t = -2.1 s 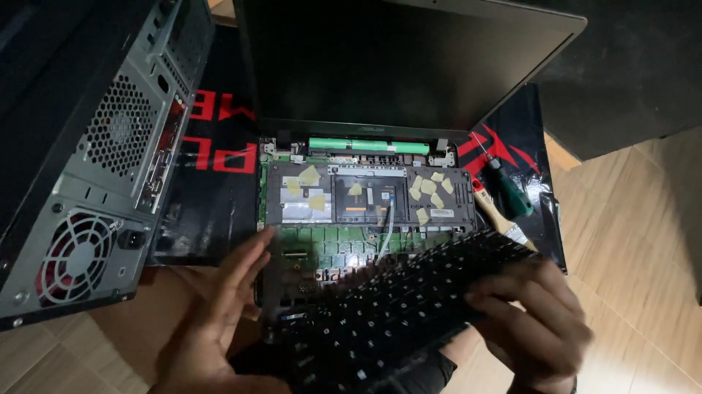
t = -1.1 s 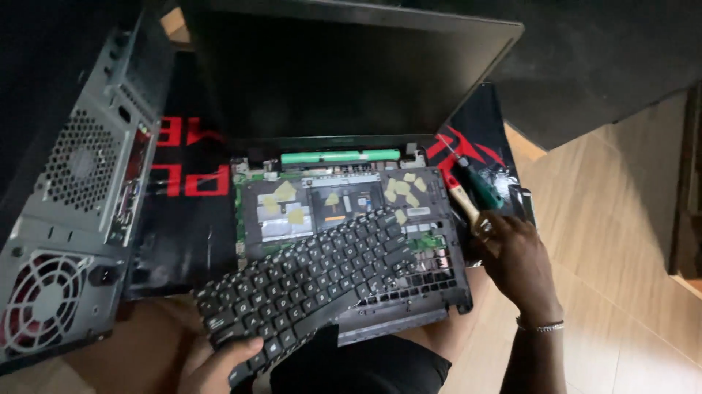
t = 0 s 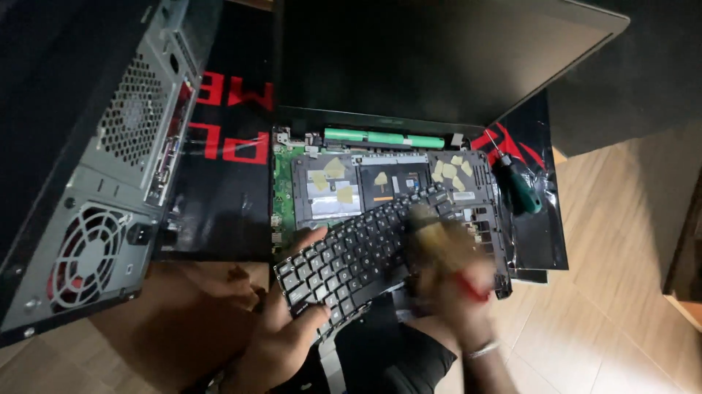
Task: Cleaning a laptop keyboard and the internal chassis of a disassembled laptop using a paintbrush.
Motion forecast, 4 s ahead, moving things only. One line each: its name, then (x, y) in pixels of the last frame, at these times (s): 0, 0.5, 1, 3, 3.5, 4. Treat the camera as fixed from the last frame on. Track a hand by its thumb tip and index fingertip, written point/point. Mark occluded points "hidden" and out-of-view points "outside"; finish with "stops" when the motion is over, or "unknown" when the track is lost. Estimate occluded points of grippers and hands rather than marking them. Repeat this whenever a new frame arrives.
black laptop keyboard with silver backing: (362, 260) (367, 250) (368, 239) (387, 232) (359, 247) (361, 243)
wooden paintbrush with red tip: (444, 250) (394, 300) (368, 336) (376, 359) (453, 224) (392, 279)
left hand: (323, 311)/(315, 236) (321, 306)/(319, 257) (296, 267)/(304, 234) (321, 255)/(317, 292) (327, 331)/(317, 250) (322, 289)/(307, 240)
right hand: (355, 278)/(361, 263) (386, 271)/(388, 253) (341, 307)/(338, 288) (350, 367)/(326, 331) (424, 202)/(431, 205) (375, 282)/(370, 243)

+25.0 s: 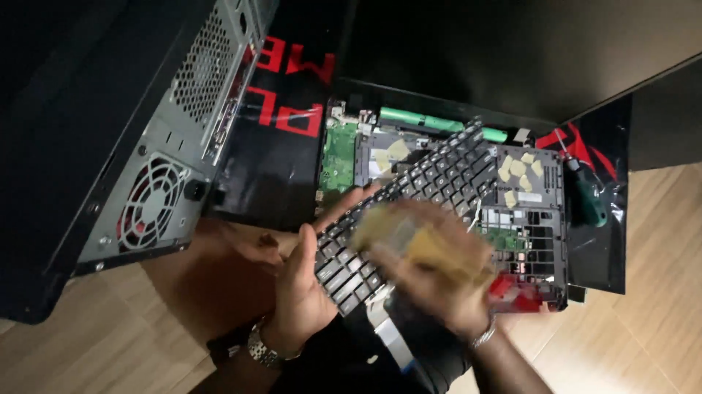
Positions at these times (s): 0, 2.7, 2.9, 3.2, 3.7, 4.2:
black laptop keyboard with silver backing: (400, 213) (413, 226) (553, 242) (454, 252) (427, 247) (417, 263)
wooden paintbrush with red tip: (439, 252) (676, 300) (686, 339) (599, 321) (529, 292) (521, 310)
left hand: (302, 224)/(362, 194) (357, 286)/(369, 242) (432, 373)/(487, 366) (385, 291)/(383, 259) (382, 215)/(347, 154) (332, 204)/(323, 176)
right hand: (448, 205)/(411, 194) (612, 280)/(643, 250) (628, 309)/(662, 286) (530, 291)/(579, 266) (475, 271)/(519, 244) (463, 279)/(512, 253)

